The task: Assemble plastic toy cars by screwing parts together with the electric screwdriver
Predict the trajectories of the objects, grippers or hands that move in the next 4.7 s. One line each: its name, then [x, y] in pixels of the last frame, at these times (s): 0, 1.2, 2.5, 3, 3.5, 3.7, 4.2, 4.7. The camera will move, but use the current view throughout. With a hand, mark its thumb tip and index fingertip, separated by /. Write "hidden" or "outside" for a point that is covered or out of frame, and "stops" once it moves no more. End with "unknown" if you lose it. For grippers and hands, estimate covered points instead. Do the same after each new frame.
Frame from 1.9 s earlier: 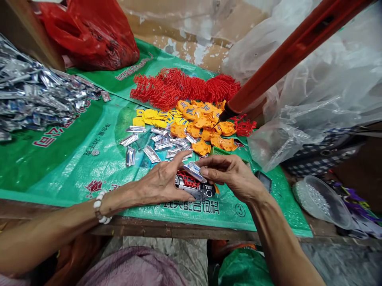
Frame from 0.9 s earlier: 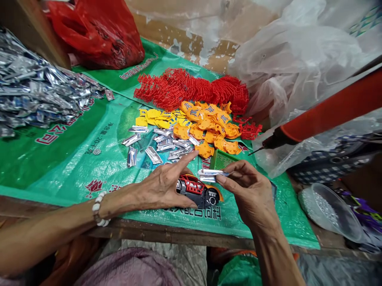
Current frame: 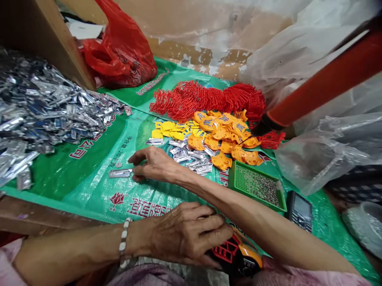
orange and black toy car: [234, 253] [231, 248] [221, 226] stops
silver side trim piece: hidden hidden [219, 211] [222, 213] [223, 215] [223, 217] [220, 219] [218, 220]
left hand: [229, 275]/[230, 231] [230, 270]/[231, 229] [216, 238]/[217, 176] [216, 241]/[219, 174] [215, 237]/[220, 174] [217, 238]/[221, 175] [218, 241]/[225, 176] [218, 242]/[226, 178]
right hand: [137, 173]/[132, 167] [208, 190]/[205, 193] [214, 207]/[206, 200] [216, 211]/[208, 206] [217, 212]/[205, 203] [217, 214]/[205, 204] [216, 216]/[202, 204] [214, 214]/[218, 218]

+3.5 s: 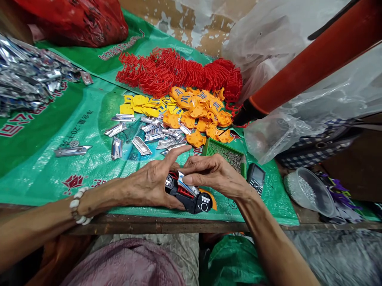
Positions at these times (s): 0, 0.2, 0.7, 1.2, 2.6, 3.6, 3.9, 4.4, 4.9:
orange and black toy car: [189, 196] [189, 196] [190, 198] [189, 197] [188, 183] [203, 183] stops
silver side trim piece: [188, 185] [188, 187] [185, 189] [184, 190] [184, 179] [200, 179] stops
orange electric screwdriver: [310, 64] [310, 64] [310, 64] [310, 64] [310, 64] outside outside [366, 74] [370, 74]
left hand: [183, 206]/[191, 149] [184, 207]/[192, 150] [185, 209]/[195, 150] [185, 210]/[196, 153] [170, 175]/[188, 176] [185, 177]/[205, 176] stops
right hand: [181, 183]/[173, 177] [182, 185]/[173, 178] [181, 187]/[170, 178] [179, 185]/[185, 189] [277, 137]/[287, 125] [277, 97]/[292, 92] [272, 98]/[284, 94] [264, 102]/[273, 101] [266, 102]/[278, 99]

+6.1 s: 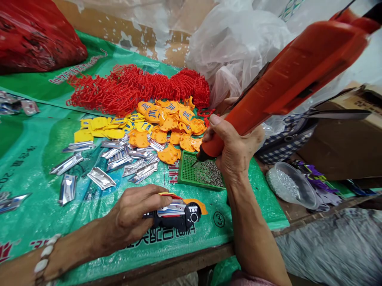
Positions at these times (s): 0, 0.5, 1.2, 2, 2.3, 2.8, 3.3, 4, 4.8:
orange electric screwdriver: [286, 81] [299, 80] [291, 82] [289, 82] [291, 81] [298, 82] [290, 83] [293, 153] hidden
right hand: [211, 115]/[223, 110] [216, 114]/[228, 110] [215, 116]/[229, 109] [215, 115]/[227, 107] [215, 115]/[228, 105] [218, 116]/[233, 104] [215, 117]/[228, 107] unknown

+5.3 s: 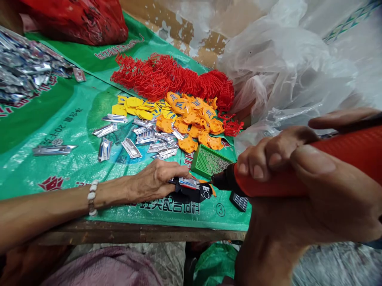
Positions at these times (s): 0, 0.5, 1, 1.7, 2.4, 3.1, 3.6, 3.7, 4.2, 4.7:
silver side trim piece: [189, 184] [188, 183] [189, 183] [189, 183] [190, 182] [189, 183] [190, 183] [190, 183] [190, 183] [186, 174]
orange electric screwdriver: [337, 159] [342, 115] [321, 103] [318, 103] [312, 117] [302, 140] [299, 143] [298, 143] [292, 142] [343, 82]
left hand: [176, 183]/[189, 180] [175, 181]/[191, 182] [178, 182]/[193, 178] [178, 181]/[194, 179] [175, 180]/[192, 180] [174, 181]/[189, 178] [172, 182]/[188, 178] [171, 182]/[188, 179] [170, 181]/[186, 180] [169, 179]/[188, 171]
right hand: [280, 144]/[330, 124] [277, 115]/[294, 104] [250, 112]/[266, 104] [246, 113]/[258, 108] unknown

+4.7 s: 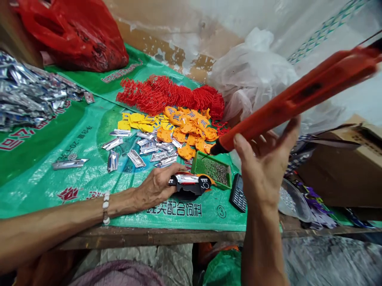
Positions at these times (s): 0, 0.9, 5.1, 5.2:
orange and black toy car: [191, 184] [208, 208] hidden hidden
silver side trim piece: [187, 179] [199, 224] hidden hidden
orange electric screwdriver: [295, 99] [259, 82] stops
red plastic roll cage: hidden hidden [136, 134] [143, 140]
left hand: [172, 184]/[188, 175] [204, 229]/[213, 177] [152, 117]/[148, 111] [159, 129]/[155, 119]
right hand: [241, 136]/[279, 118] [211, 227]/[196, 215] unknown

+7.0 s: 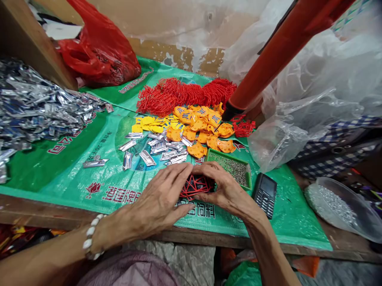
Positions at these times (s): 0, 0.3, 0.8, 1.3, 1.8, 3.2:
black toy car chassis: [194, 188] [193, 192] [190, 193] [187, 196] stops
red plastic roll cage: [192, 186] [190, 190] [186, 191] stops
left hand: [192, 201]/[194, 168] [182, 202]/[189, 176] [178, 197]/[182, 188] [181, 204]/[183, 188] [181, 207]/[182, 190] [183, 207]/[186, 187]
right hand: [192, 196]/[188, 175] [194, 201]/[200, 170] [199, 190]/[200, 197] [193, 187]/[202, 204] [198, 180]/[202, 193] [209, 214]/[210, 201]

